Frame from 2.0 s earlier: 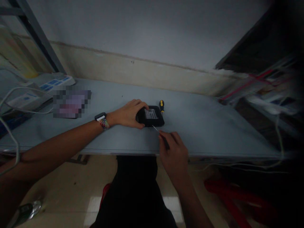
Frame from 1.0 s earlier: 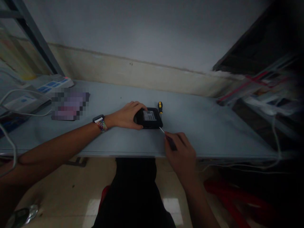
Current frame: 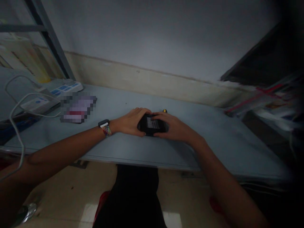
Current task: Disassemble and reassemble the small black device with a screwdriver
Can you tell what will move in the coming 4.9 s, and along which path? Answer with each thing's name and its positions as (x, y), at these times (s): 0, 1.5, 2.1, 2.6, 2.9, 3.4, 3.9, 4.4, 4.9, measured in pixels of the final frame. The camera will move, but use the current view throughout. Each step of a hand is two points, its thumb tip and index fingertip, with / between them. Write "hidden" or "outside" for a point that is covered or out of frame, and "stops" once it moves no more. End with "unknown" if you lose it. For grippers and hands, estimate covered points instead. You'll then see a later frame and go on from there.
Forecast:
black device cover with label: (152, 124) (156, 120) (156, 108) (163, 99) (165, 97) (155, 95) (134, 104) (132, 108) (148, 96)
black device base with green circuit board: (152, 134) (153, 126) stops
left hand: (144, 134)/(152, 116) (143, 120)/(159, 115) (142, 110)/(154, 104) (148, 110)/(162, 96) (152, 108)/(163, 94) (133, 94)/(141, 93) (119, 87)/(128, 93) (121, 88)/(127, 94) (112, 85)/(121, 86)
right hand: (154, 134)/(151, 120) (157, 124)/(155, 119) (151, 117)/(163, 95) (142, 112)/(163, 89) (145, 108)/(166, 84) (145, 112)/(152, 82) (138, 114)/(129, 99) (137, 118)/(130, 103) (146, 107)/(144, 91)

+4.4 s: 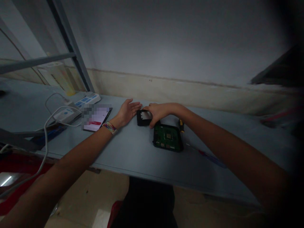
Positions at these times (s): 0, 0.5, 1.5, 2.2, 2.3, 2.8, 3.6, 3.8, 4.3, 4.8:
black device cover with label: (145, 118) (162, 106) (162, 111) (165, 115) stops
yellow and black screwdriver: (181, 125) (181, 125) (181, 125) (181, 125) (181, 125) (186, 125) (189, 121) stops
left hand: (134, 99)/(140, 103) (126, 96)/(134, 96) (151, 125)/(156, 118) (151, 123)/(155, 116) (152, 124)/(156, 118) (158, 139)/(164, 129) (155, 127)/(158, 124) (152, 121)/(154, 115) (153, 115)/(156, 110) (156, 117)/(159, 111)
right hand: (151, 128)/(142, 112) (159, 117)/(157, 100) (154, 113)/(166, 111) (183, 114)/(179, 111) (184, 114)/(181, 113) (178, 119)/(177, 117) (179, 119)/(177, 115) (182, 117)/(180, 111) (181, 123)/(172, 118) (178, 124)/(170, 118)

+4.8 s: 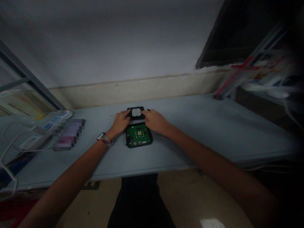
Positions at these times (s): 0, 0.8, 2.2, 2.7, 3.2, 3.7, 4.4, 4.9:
black device cover with label: (136, 113) (134, 113) (142, 112) (144, 116) (137, 132) stops
left hand: (129, 117)/(131, 110) (129, 114)/(124, 107) (134, 114)/(134, 106) (137, 116)/(138, 110) (121, 108)/(126, 104) (123, 110)/(127, 105) (122, 105)/(126, 106) (123, 106)/(126, 107)
right hand: (147, 118)/(141, 114) (145, 117)/(140, 113) (144, 101)/(142, 108) (142, 110)/(134, 113) (138, 143)/(128, 128) (138, 145)/(126, 131) (139, 145)/(127, 131) (137, 142)/(127, 129)

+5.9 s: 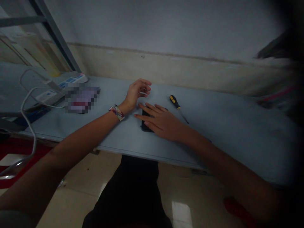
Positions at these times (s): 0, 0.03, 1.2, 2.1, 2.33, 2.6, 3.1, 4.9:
black device cover with label: (149, 123) (149, 123) (162, 121) (161, 118) stops
yellow and black screwdriver: (175, 103) (175, 103) (174, 100) (173, 100) (175, 97) (191, 87) (168, 88) (165, 89)
left hand: (146, 80)/(149, 85) (146, 80)/(149, 85) (169, 126)/(172, 110) (162, 116)/(163, 102) (163, 116)/(162, 103) (165, 115)/(170, 107) (165, 115)/(170, 109) unknown
right hand: (145, 121)/(135, 116) (145, 121)/(135, 115) (178, 94)/(170, 93) (172, 102)/(171, 99) (173, 99)/(172, 94) (188, 85)/(187, 76) (168, 92)/(177, 85) (164, 92)/(173, 88)

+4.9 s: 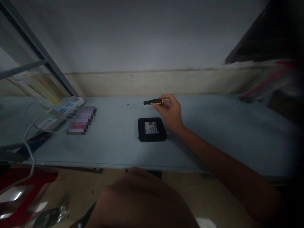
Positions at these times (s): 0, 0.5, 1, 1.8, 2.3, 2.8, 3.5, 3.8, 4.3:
yellow and black screwdriver: (152, 101) (152, 101) (154, 100) (159, 97) stops
right hand: (152, 105)/(160, 100) (152, 104)/(159, 100) (153, 102)/(161, 98) (158, 99)/(166, 95) (157, 99)/(165, 95) (158, 99)/(165, 94) (159, 98)/(166, 94) (159, 98)/(166, 92) (161, 96)/(166, 92)

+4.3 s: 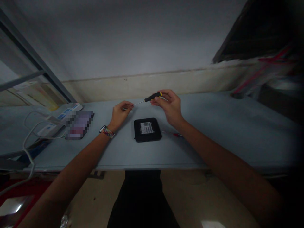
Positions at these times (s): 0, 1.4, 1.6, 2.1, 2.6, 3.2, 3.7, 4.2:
yellow and black screwdriver: (152, 97) (142, 96) (142, 97) (142, 98) (141, 101) (142, 104) stops
left hand: (131, 108)/(132, 106) (140, 119)/(141, 120) (140, 119)/(143, 119) (141, 119)/(145, 119) stops
right hand: (153, 97)/(158, 93) (139, 92)/(141, 87) (139, 94)/(141, 88) (140, 96)/(142, 89) (138, 99)/(140, 93) (136, 100)/(141, 92) (137, 99)/(145, 95) (138, 96)/(145, 96)

